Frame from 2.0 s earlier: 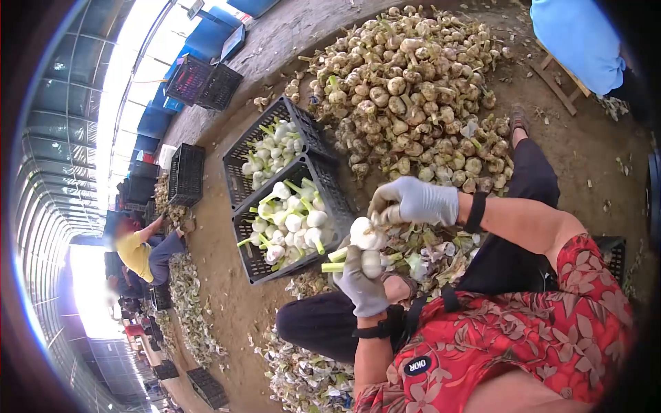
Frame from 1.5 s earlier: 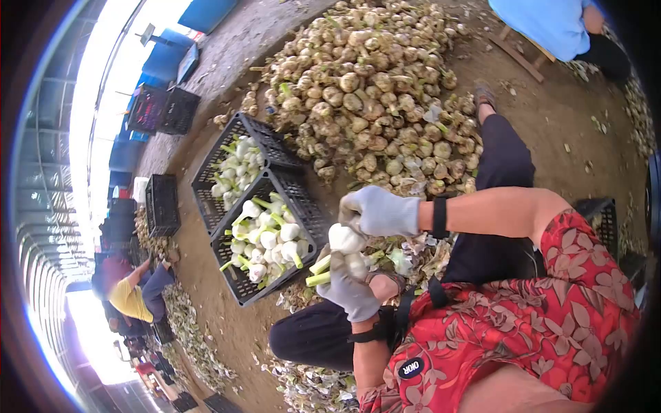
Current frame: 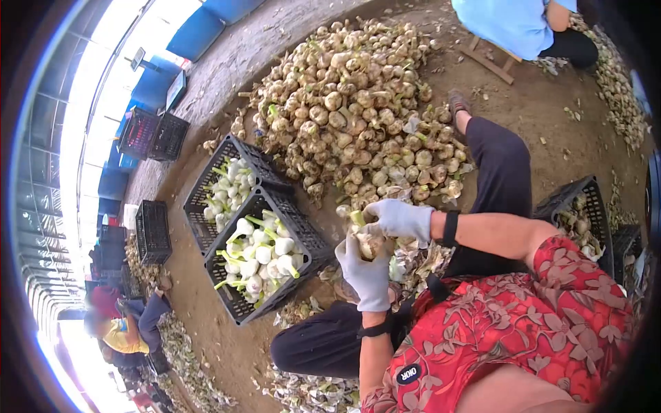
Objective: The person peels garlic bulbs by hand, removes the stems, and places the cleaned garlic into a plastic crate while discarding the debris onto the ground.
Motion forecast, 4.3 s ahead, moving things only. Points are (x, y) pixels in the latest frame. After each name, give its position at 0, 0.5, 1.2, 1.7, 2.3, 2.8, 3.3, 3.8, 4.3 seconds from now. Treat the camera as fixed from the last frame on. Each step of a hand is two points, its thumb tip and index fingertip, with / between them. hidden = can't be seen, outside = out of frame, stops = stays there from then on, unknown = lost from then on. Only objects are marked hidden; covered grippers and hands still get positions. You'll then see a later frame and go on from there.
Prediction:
garlic bulb: (368, 242) (383, 253) (373, 232) (349, 260) (357, 254) (352, 256) (352, 261) (357, 254) (356, 263)
left hand: (385, 241)/(353, 230) (402, 256)/(372, 235) (373, 251)/(363, 229) (325, 263)/(338, 250) (340, 256)/(355, 242) (337, 258)/(351, 254) (333, 266)/(339, 252) (342, 261)/(348, 249) (340, 255)/(350, 243)
right hand: (361, 232)/(364, 225) (389, 242)/(383, 240) (384, 246)/(378, 241) (412, 195)/(395, 196) (357, 262)/(367, 236) (367, 263)/(362, 252) (378, 228)/(379, 223) (367, 239)/(371, 235) (376, 238)/(372, 244)

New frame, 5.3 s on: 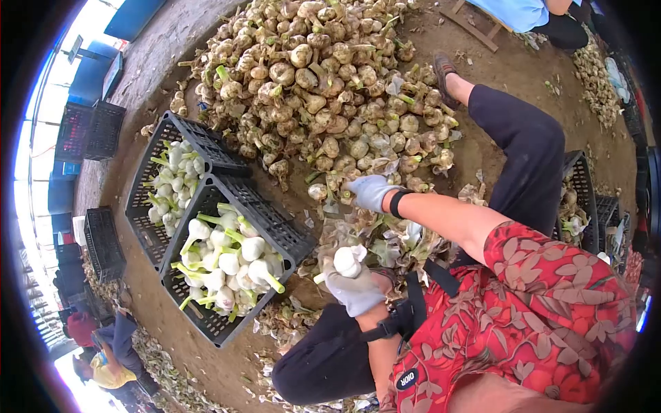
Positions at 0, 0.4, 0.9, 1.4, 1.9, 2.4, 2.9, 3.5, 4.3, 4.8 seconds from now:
garlic bulb: (348, 261) (386, 239) (391, 246) (397, 254) (403, 262) (422, 287) (433, 291) (415, 281) (383, 283) (374, 260)
garlic bulb: (347, 192) (364, 212) (387, 237) (388, 235) (382, 228) (410, 251) (423, 256) (390, 249) (360, 264) (353, 244)
left hand: (327, 258)/(332, 253) (374, 224)/(345, 210) (402, 238)/(365, 226) (408, 239)/(373, 232) (357, 250)/(384, 220) (397, 269)/(413, 251) (432, 272)/(423, 239) (403, 265)/(367, 228) (375, 267)/(361, 251) (339, 256)/(354, 241)
right hand: (359, 197)/(351, 190) (367, 190)/(366, 188) (392, 225)/(378, 216) (401, 217)/(400, 204) (401, 219)/(389, 211) (409, 181)/(395, 180) (436, 244)/(410, 224) (409, 240)/(401, 223) (422, 256)/(398, 236) (368, 193)/(357, 187)

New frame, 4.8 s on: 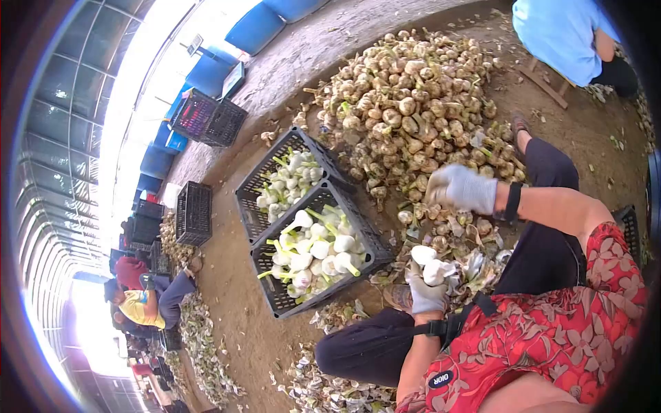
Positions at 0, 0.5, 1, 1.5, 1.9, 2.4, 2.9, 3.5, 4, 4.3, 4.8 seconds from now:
garlic bulb: (436, 272) (332, 266) hidden hidden hidden hidden hidden hidden hidden hidden hidden
garlic bulb: (422, 255) (313, 257) hidden hidden hidden hidden hidden hidden hidden hidden hidden
garlic bulb: hidden hidden hidden (417, 251) (445, 243) (449, 250) (444, 243) (437, 255) (431, 255) (433, 256) (421, 258)
left hand: (410, 262)/(424, 253) (333, 253)/(327, 247) (440, 233)/(437, 226) (420, 251)/(420, 252) (426, 241)/(442, 238) (427, 246)/(453, 243) (436, 245)/(430, 231) (423, 255)/(435, 238) (416, 254)/(420, 237) stops
right hand: (437, 200)/(432, 197) (439, 160)/(439, 165) (468, 116)/(464, 123) (475, 130)/(473, 133) (440, 240)/(441, 231) (459, 241)/(454, 237) (463, 255)/(456, 249) (467, 263)/(463, 244) (450, 237)/(453, 229) (466, 239)/(469, 233) (456, 253)/(445, 238)

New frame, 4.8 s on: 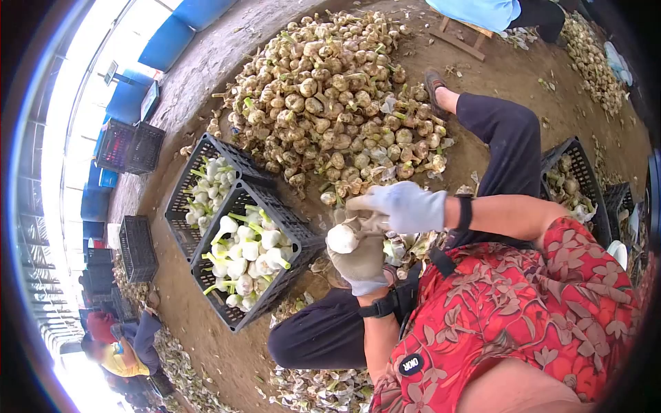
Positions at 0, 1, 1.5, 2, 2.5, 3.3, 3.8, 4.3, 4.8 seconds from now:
garlic bulb: (343, 239) (351, 237) (394, 229) (383, 235) (370, 242) (382, 250) (387, 255) (386, 251) (393, 258)
garlic bulb: hidden (414, 167) (383, 201) (360, 219) (351, 208) (371, 224) (384, 225) (371, 216) (383, 219)
left hand: (333, 234)/(338, 214) (336, 229)/(336, 218) (383, 205)/(369, 195) (370, 223)/(349, 212) (338, 230)/(358, 213) (361, 233)/(364, 216) (371, 231)/(376, 215) (367, 225)/(365, 212) (370, 228)/(369, 211)
right hand: (376, 226)/(358, 213) (419, 179)/(419, 173) (387, 189)/(386, 191) (365, 205)/(367, 208) (373, 203)/(364, 198) (399, 208)/(383, 192) (385, 194)/(378, 187) (389, 207)/(382, 201) (384, 202)/(377, 202)

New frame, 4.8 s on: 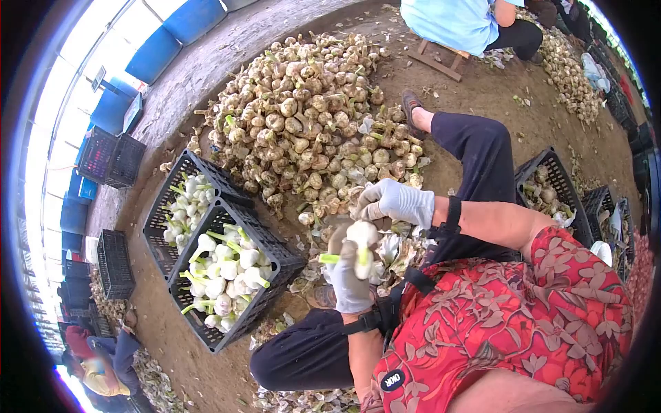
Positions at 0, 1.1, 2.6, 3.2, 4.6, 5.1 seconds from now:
garlic bulb: (374, 272) (357, 257) hidden hidden hidden hidden
garlic bulb: (362, 234) (343, 234) (329, 237) (334, 238) hidden hidden
left hand: (351, 243)/(349, 227) (327, 243)/(335, 229) (335, 246)/(321, 244) (338, 248)/(326, 246) (306, 164)/(302, 160) (407, 203)/(408, 190)
right hand: (363, 217)/(356, 217) (342, 234)/(345, 219) (349, 236)/(346, 235) (352, 230)/(350, 225) (402, 89)/(382, 89) (473, 93)/(456, 84)

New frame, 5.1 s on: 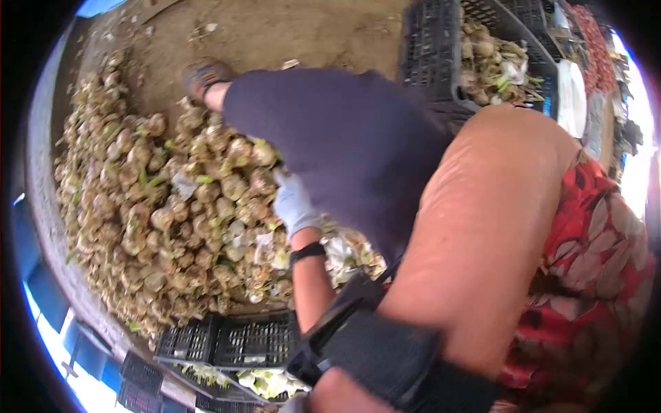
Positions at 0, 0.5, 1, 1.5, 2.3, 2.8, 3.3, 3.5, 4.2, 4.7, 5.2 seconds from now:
garlic bulb: hidden hidden (299, 352) (305, 386) (320, 380) (301, 359) (314, 377) (320, 369) (314, 376) stops
left hand: (304, 190)/(290, 173) (337, 237)/(333, 219) (308, 338)/(287, 338) (326, 390)/(293, 393) (337, 376)/(300, 375) (301, 379)/(294, 358) (302, 385)/(286, 365) (304, 386)/(285, 370) (304, 386)/(294, 378) (310, 379)/(290, 374) (302, 384)/(288, 380)
right hand: outside outside (320, 367)/(312, 349) (301, 384)/(294, 369) (314, 388)/(315, 374) (307, 354)/(300, 344) (306, 377)/(312, 374) (271, 355)/(270, 350) (290, 331)/(284, 328) (307, 374)/(301, 369) (324, 384)/(303, 370)

